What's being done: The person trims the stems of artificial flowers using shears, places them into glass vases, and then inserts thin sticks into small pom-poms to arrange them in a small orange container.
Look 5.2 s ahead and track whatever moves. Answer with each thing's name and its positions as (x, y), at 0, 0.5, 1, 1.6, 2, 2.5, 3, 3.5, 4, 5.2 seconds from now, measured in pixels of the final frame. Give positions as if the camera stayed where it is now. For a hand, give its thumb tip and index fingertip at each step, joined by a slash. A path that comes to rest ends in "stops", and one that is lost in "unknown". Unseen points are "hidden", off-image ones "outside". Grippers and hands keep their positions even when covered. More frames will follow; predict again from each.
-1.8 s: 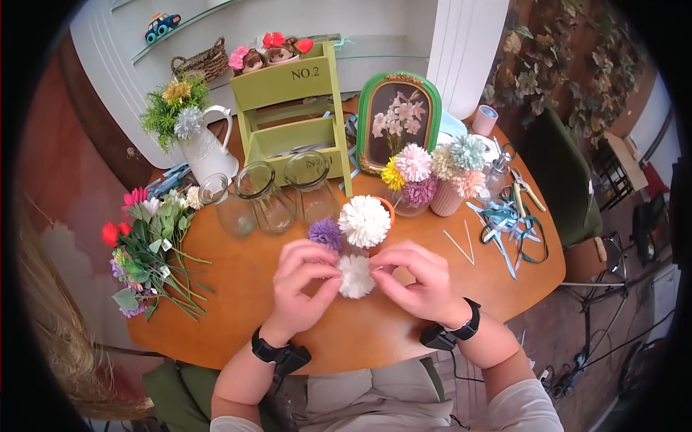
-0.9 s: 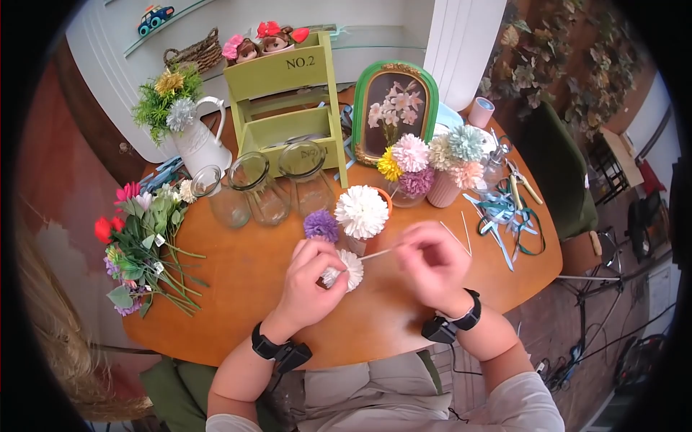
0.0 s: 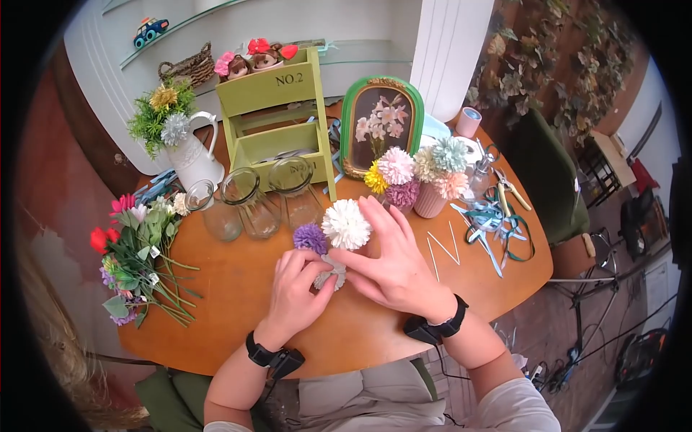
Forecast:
large white pom-pom flower: (346, 225) (448, 204) (342, 277) (344, 281) (338, 277) (305, 251) (311, 247) stops
orange smiley vase: (356, 230) (356, 230) (356, 230) (356, 230) (356, 230) (356, 230) (356, 230) (355, 227) (349, 199) (349, 199)
pale pink pom-pom flower: (396, 166) (396, 166) (396, 166) (396, 166) (396, 166) (396, 166) (396, 166) (396, 166) (396, 166) (382, 170)
thin white stick: hidden (401, 254) (370, 270) (384, 251) (393, 238) (404, 224) hidden hidden hidden hidden
left hand: (331, 278)/(327, 270) (328, 274)/(325, 267) (333, 291)/(322, 263) (342, 294)/(332, 271) (340, 289)/(339, 277) (307, 262)/(304, 254) (311, 260)/(307, 246) (313, 264)/(311, 250) (315, 264)/(315, 253) (317, 266)/(316, 256)
right hand: (359, 268)/(348, 243) (411, 247)/(444, 211) (350, 283)/(351, 257) (359, 276)/(362, 267) (352, 283)/(352, 277) (406, 229)/(409, 212) (403, 239)/(402, 222) (357, 254)/(363, 204) (360, 229)/(384, 185) (382, 220)/(410, 202)

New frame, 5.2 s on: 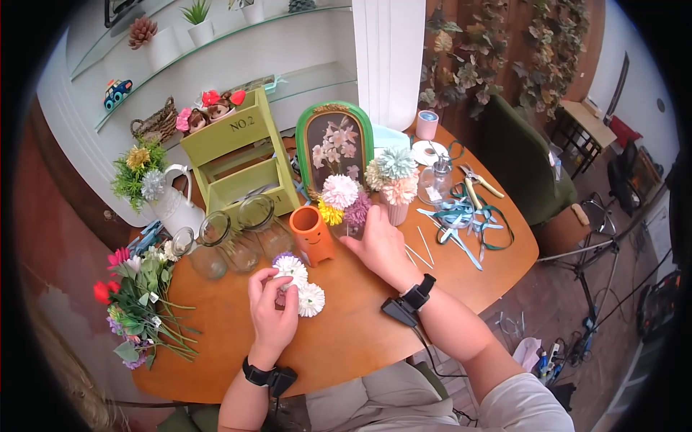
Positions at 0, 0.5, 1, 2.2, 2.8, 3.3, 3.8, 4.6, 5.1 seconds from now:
small round glass vase: (353, 227) (352, 232) (350, 239) (349, 266) (344, 266) stops
pale pink pom-pom flower: (339, 191) (338, 196) (342, 203) (336, 235) (318, 241) (294, 289) (307, 295) (301, 284) (309, 277)
yellow pom-pom flower: (330, 211) (331, 216) (329, 219) (321, 255) (330, 250) stops
mauve pom-pom flower: (358, 210) (361, 205) (359, 223) (354, 248) (353, 245) stops
grey-green pom-pom flower: hidden hidden (358, 193) (343, 218) (337, 223) stops
thin white stick: hidden hidden hidden hidden hidden (299, 251) (325, 271) (340, 263) hidden
left hand: (291, 289)/(289, 281) (292, 289)/(288, 281) (299, 297)/(294, 287) (328, 280)/(320, 285) (318, 299)/(306, 309) (301, 286)/(309, 280) (325, 304)/(317, 287) (312, 292)/(307, 285) (319, 290)/(317, 278)
right hand: (347, 238)/(370, 216) (349, 242)/(378, 197) (349, 247)/(374, 198) (353, 273)/(359, 221) (343, 250)/(339, 233) (336, 298)/(330, 294) (327, 282)/(328, 270) (355, 254)/(357, 243) (395, 237)/(391, 229)

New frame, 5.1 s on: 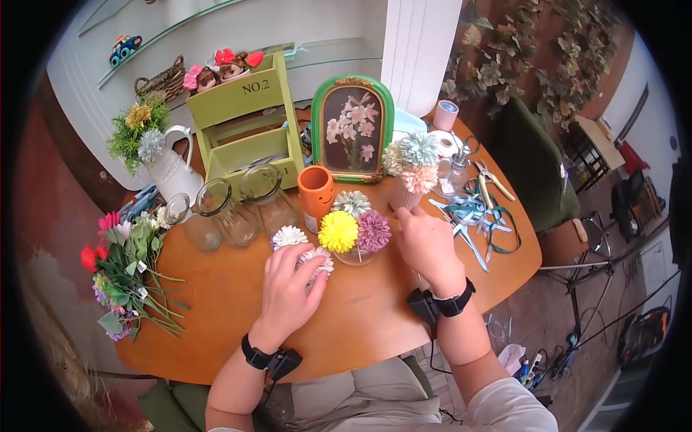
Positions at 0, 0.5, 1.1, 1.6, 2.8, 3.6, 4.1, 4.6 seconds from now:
yellow pom-pom flower: (338, 231) (336, 231) (332, 252) (328, 275) (309, 252) (317, 250) (314, 252) (310, 254)
mauve pom-pom flower: (371, 230) (371, 230) (371, 230) (371, 230) (371, 230) (404, 205) (314, 262) (328, 274)
thin white stick: hidden hidden hidden hidden hidden (361, 197) (299, 229) (339, 244)
left hand: (321, 274)/(321, 262) (326, 280)/(325, 271) (311, 277)/(316, 272) (325, 285)/(318, 266) (311, 269)/(302, 245) (313, 271)/(311, 261) (309, 272)/(303, 255) (328, 287)/(330, 278)
right hand: (407, 226)/(404, 217) (349, 251)/(344, 235) (351, 270)/(347, 265) (345, 261)/(345, 250) (404, 228)/(399, 210) (409, 221)/(417, 205) (340, 272)/(330, 262) (339, 262)/(342, 245)

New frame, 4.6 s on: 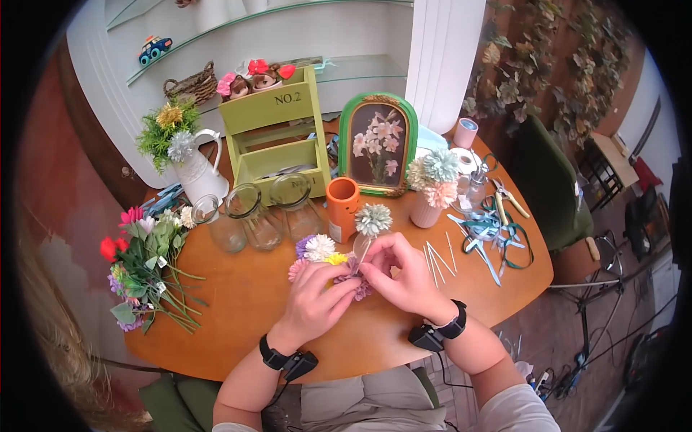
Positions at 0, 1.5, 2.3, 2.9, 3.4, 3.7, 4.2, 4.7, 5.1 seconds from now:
yellow pom-pom flower: (336, 259) (336, 259) (336, 281) stops
mauve pom-pom flower: (353, 279) (328, 251) (344, 245) stops
grey-green pom-pom flower: (373, 219) (373, 219) (414, 200) (344, 271) (342, 269) (336, 267) (324, 257) (313, 257) (307, 256)
thin white stick: hidden hidden (405, 254) (372, 254) (368, 262) (366, 265) (409, 265) (398, 285) (398, 285)
left hand: (350, 292)/(354, 283) (328, 267)/(327, 245) (333, 277)/(333, 261) (337, 284)/(330, 262) (335, 282)/(326, 258) (337, 278)/(331, 263) (324, 266)/(319, 252) (308, 270)/(311, 239) (304, 267)/(302, 246)
right hand: (363, 268)/(366, 252) (400, 238)/(400, 215) (408, 233)/(407, 203) (358, 269)/(351, 252) (365, 266)/(361, 252) (363, 272)/(363, 259) (408, 224)/(414, 206) (410, 238)/(408, 228) (402, 235)/(401, 226)

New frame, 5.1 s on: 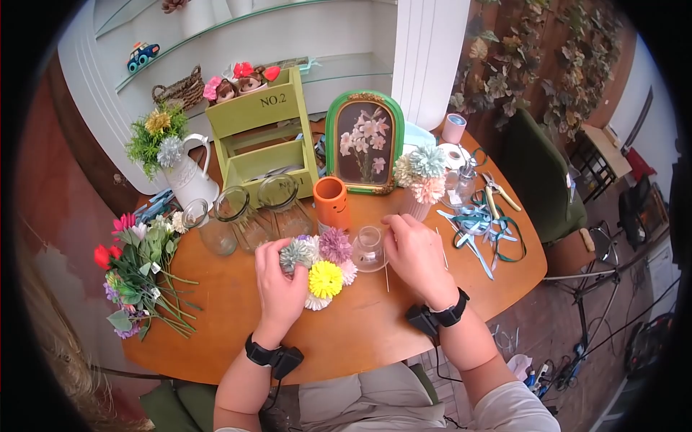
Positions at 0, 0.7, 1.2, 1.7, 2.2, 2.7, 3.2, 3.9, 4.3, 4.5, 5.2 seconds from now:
small round glass vase: (369, 249) (368, 249) (370, 238) (374, 223) stops
light blue pom-pom flower: (427, 161) (427, 161) (427, 161) (427, 161) (427, 161) (427, 161) (427, 161) (428, 163) (427, 156) (448, 135) (332, 266)
left hand: (294, 268)/(291, 246) (340, 284)/(339, 256) (336, 285)/(334, 260) (334, 285)/(331, 263) (318, 278)/(316, 264) (316, 279)/(313, 264) (316, 278)/(315, 263) (315, 277)/(314, 264) (316, 278)/(314, 263) (316, 277)/(314, 263) (329, 284)/(320, 264)
right hand: (391, 232)/(389, 224) (372, 249)/(371, 224) (373, 255)/(370, 219) (383, 237)/(384, 212) (449, 192)/(455, 185) (391, 266)/(403, 256) (421, 253)/(433, 242) (434, 176)/(443, 150) (437, 157)/(442, 153) (464, 147)/(469, 142) (343, 264)/(339, 265)

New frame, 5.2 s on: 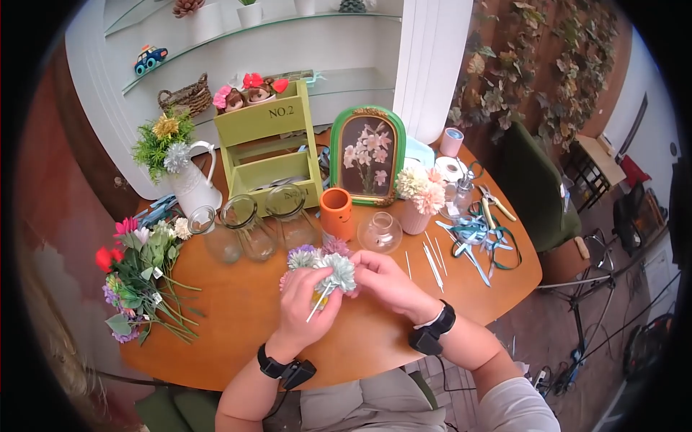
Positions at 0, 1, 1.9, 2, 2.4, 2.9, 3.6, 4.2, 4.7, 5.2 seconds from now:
light blue pom-pom flower: (337, 273) (319, 259) (323, 257) (323, 257) (329, 255) stops
pale peach pom-pom flower: (429, 199) (429, 199) (427, 199) (429, 197) (463, 203) (327, 272) (346, 291) (313, 264) (306, 245) (313, 238)
thin white stick: (318, 306) (414, 222) hidden hidden hidden hidden hidden hidden hidden hidden
thin white stick: hidden hidden hidden hidden hidden (317, 221) (355, 268) (410, 236) hidden hidden
left hand: (336, 290)/(329, 270) (321, 275)/(316, 260) (320, 277)/(313, 260) (320, 277)/(313, 261) (322, 281)/(318, 267) (326, 287)/(320, 268) (348, 300)/(343, 283) (318, 280)/(306, 265) (306, 259)/(293, 242) (302, 262)/(290, 246)
right hand: (349, 271)/(345, 272) (418, 241)/(419, 218) (431, 209)/(438, 196) (435, 207)/(440, 197) (473, 210)/(476, 207) (353, 293)/(350, 288) (357, 278)/(357, 271) (417, 250)/(416, 240) (423, 246)/(423, 245) (436, 198)/(449, 178)

